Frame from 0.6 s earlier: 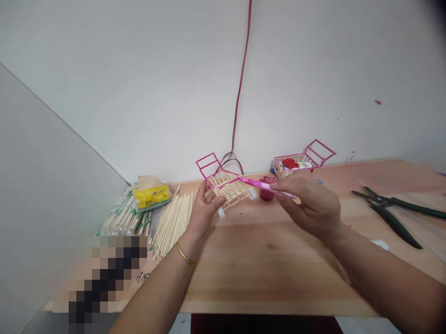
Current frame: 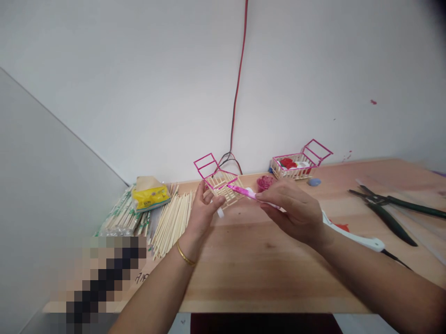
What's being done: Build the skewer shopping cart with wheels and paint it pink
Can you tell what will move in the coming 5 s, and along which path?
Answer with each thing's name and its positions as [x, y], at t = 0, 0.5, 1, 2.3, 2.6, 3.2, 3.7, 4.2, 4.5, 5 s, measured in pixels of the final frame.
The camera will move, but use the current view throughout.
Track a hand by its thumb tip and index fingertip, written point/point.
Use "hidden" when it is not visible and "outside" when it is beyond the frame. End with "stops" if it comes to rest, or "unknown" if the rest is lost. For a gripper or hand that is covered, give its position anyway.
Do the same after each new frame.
wooden skewer cart with pink rim and wheels: [223, 187] [225, 188] [236, 197] [238, 218] [231, 207] [222, 192] stops
pink paintbrush pen: [251, 194] [249, 198] [251, 196] [274, 175] [280, 168] [270, 181] [267, 187] [269, 183] [271, 184] [273, 186]
left hand: [225, 196]/[214, 177] [227, 196]/[214, 176] [228, 199]/[210, 179] [229, 235]/[234, 201] [228, 222]/[228, 199] [220, 207]/[221, 187] [219, 206]/[219, 187] [220, 205]/[220, 190] [221, 205]/[220, 185] [222, 205]/[219, 184]
right hand: [262, 205]/[256, 199] [259, 209]/[252, 203] [260, 203]/[254, 199] [286, 178]/[278, 174] [293, 171]/[286, 166] [280, 179]/[274, 177] [279, 185]/[272, 183] [280, 182]/[273, 181] [281, 182]/[274, 183] [283, 183]/[276, 183]

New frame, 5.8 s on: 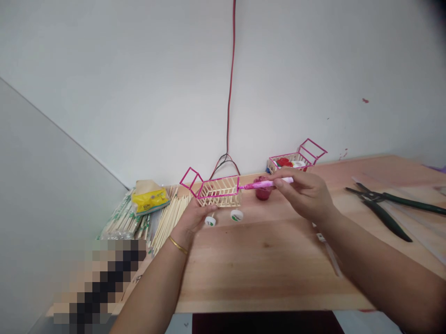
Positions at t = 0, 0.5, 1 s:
wooden skewer cart with pink rim and wheels: [220, 192] [221, 194] [231, 202]
pink paintbrush pen: [265, 184] [271, 177] [264, 183]
left hand: [219, 208]/[217, 188] [220, 210]/[218, 187] [226, 215]/[222, 190]

